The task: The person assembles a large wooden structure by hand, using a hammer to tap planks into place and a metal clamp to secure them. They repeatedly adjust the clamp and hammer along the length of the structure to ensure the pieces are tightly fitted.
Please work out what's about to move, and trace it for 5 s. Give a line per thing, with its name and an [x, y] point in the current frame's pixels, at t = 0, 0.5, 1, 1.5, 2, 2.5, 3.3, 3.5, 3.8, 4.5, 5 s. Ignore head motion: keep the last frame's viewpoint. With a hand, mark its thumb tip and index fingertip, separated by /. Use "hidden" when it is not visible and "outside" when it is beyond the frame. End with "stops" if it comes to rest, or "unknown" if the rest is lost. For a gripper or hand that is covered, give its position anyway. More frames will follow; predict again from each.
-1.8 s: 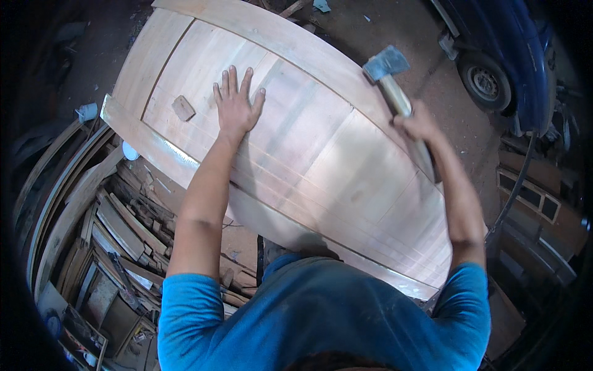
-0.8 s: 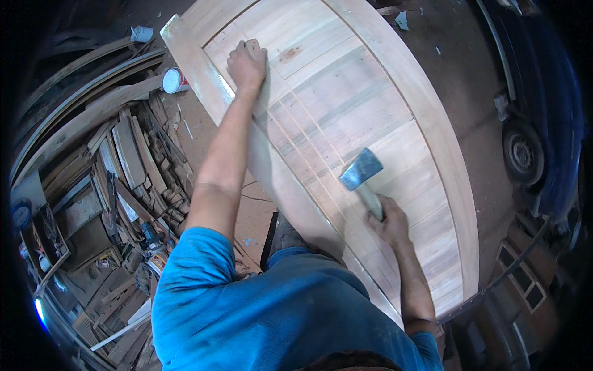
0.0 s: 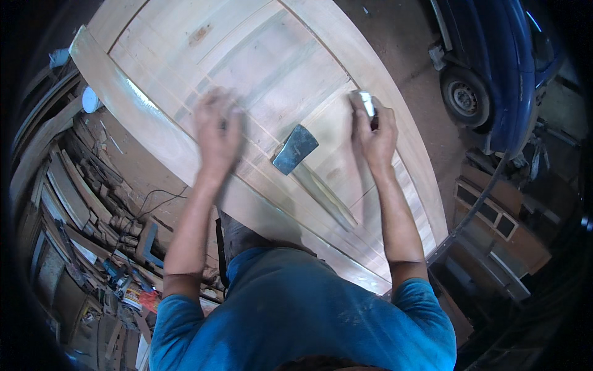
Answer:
small wooden hand plane: [364, 105] [362, 92] [369, 102] [365, 95] [369, 97] [355, 81] [320, 33] [322, 37] [325, 27] [255, 188] [251, 182]
left hand: [238, 111]/[231, 94] [186, 113]/[170, 101] stops
right hand: [360, 113]/[371, 99] [362, 98]/[369, 90] [367, 107]/[375, 98] [365, 101]/[373, 92] [369, 103]/[375, 92] [353, 83]/[359, 73] [318, 37]/[325, 28] [319, 42]/[327, 32] [321, 34]/[334, 22] [262, 191]/[266, 164] [247, 189]/[255, 171]

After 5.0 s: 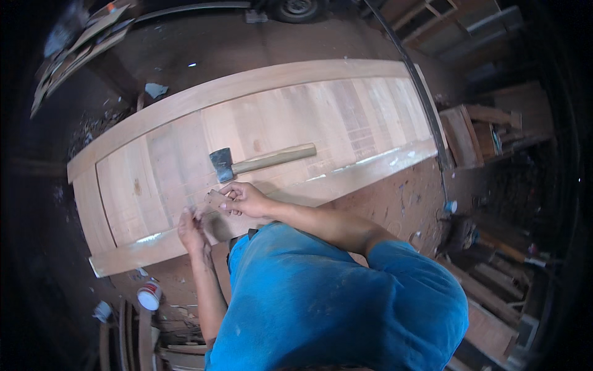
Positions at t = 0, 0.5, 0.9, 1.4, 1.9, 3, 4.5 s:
hatchet with wooden handle: [255, 162] [255, 163] [278, 166] [420, 196] [430, 174] [454, 116] [450, 129]
small wooden hand plane: [219, 200] [244, 189] stops
left hand: [185, 211]/[188, 206] [170, 199]/[177, 204] [231, 152]/[229, 160] [367, 153]/[366, 145] [394, 155]/[397, 142] [372, 60]/[357, 66] [367, 58]/[351, 62]
right hand: [224, 206]/[221, 196] [255, 170]/[252, 155] [279, 184]/[282, 176] [409, 195]/[404, 198] [421, 168]/[418, 169] [453, 126]/[451, 127] [446, 138]/[445, 139]

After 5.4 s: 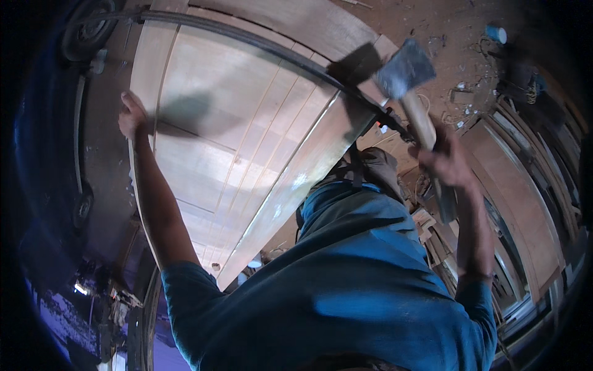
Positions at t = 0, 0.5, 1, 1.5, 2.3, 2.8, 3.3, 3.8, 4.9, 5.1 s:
hatchet with wooden handle: [419, 116] [357, 167] [365, 173] outside outside [320, 172] [457, 121] [426, 49] [285, 149] [323, 157]
left hand: [125, 92]/[131, 104] [125, 91]/[129, 105] [125, 93]/[132, 105] [131, 89]/[141, 101] [133, 93]/[140, 108] [145, 61]/[147, 54] [370, 11]/[338, 10] [372, 16]/[341, 14] outside/[366, 8] [376, 101]/[370, 104]
right hand: [412, 151]/[412, 125] [372, 192]/[367, 161] [381, 197]/[371, 167] outside [327, 18]/[332, 10] [341, 197]/[342, 179] [459, 154]/[462, 129] [436, 78]/[433, 67] [312, 175]/[306, 158] [357, 167]/[351, 151]

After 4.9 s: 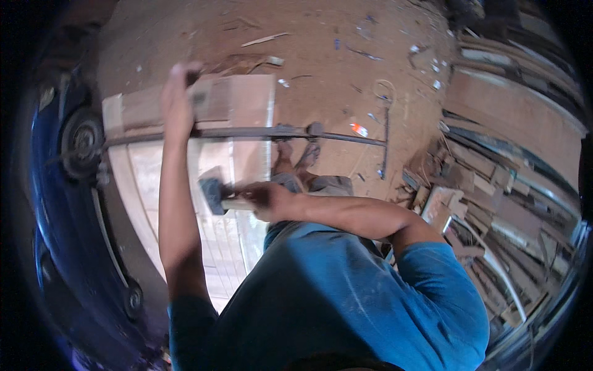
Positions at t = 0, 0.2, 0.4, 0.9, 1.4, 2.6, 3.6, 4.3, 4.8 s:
hatchet with wooden handle: [236, 198] [257, 192] [264, 199] stops
long metal bar clamp with T-handle: [250, 133] [250, 133] [250, 133] [231, 143] [197, 176] [205, 164] [200, 168] [207, 161] [216, 137]
left hand: [178, 70]/[200, 73] [219, 140]/[236, 139] [372, 194]/[366, 188] [400, 175]/[393, 168] [414, 97]/[402, 111] [409, 186]/[391, 178] [384, 183]/[379, 180] [415, 120]/[407, 125] [385, 93]/[373, 95]
right hand: [258, 210]/[249, 199] [279, 188]/[269, 177] [372, 105]/[373, 102] [371, 128]/[374, 122] [369, 147]/[360, 154] [377, 155]/[366, 129] [380, 156]/[376, 126] [368, 158]/[362, 153] [377, 143]/[368, 158]

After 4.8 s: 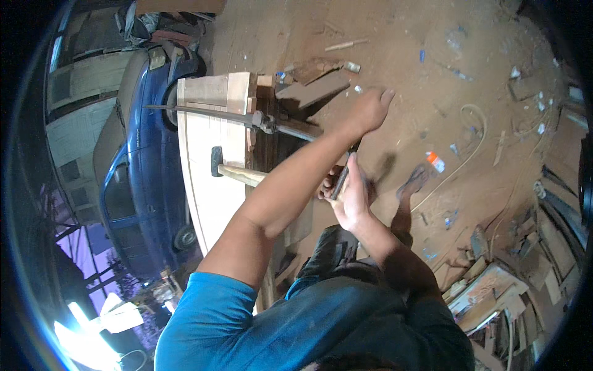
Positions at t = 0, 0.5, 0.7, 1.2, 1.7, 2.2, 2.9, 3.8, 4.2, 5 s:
long metal bar clamp with T-handle: [261, 122] [261, 111] [261, 118] [279, 120] [287, 161] [282, 151] [264, 115] [267, 120] [275, 118] [278, 120]
left hand: [392, 96]/[385, 100] [345, 150]/[366, 165] [353, 152]/[371, 164] [373, 145]/[372, 164] [375, 167]/[373, 177] [363, 169]/[380, 171] [347, 136]/[344, 142] [319, 203]/[294, 205] [327, 199]/[309, 176] [326, 200]/[300, 187]
right hand: [353, 155]/[333, 170] [377, 106]/[388, 100] [366, 98]/[380, 100] [381, 108]/[395, 115] [365, 174]/[379, 180] [354, 177]/[368, 180] [378, 149]/[378, 153] [363, 179]/[356, 178] stops

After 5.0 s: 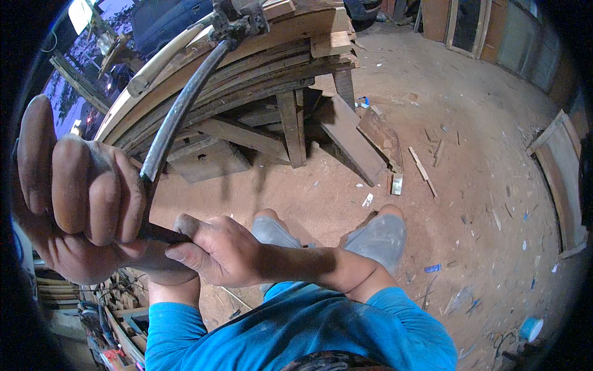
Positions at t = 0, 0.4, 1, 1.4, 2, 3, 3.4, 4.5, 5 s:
long metal bar clamp with T-handle: [232, 28] [231, 30] [254, 30] [225, 36] [185, 39] [189, 29] [168, 38] [256, 21] [244, 20]
left hand: [40, 182]/[59, 115] [53, 165]/[82, 120] [39, 149]/[75, 154] unknown
right hand: [171, 255]/[180, 240] [171, 247]/[176, 227] [154, 245]/[171, 236] [163, 236]/[167, 223] [170, 233]/[226, 248] [224, 210]/[181, 188] [167, 216]/[193, 233] [188, 153]/[199, 72] [166, 254]/[125, 193]

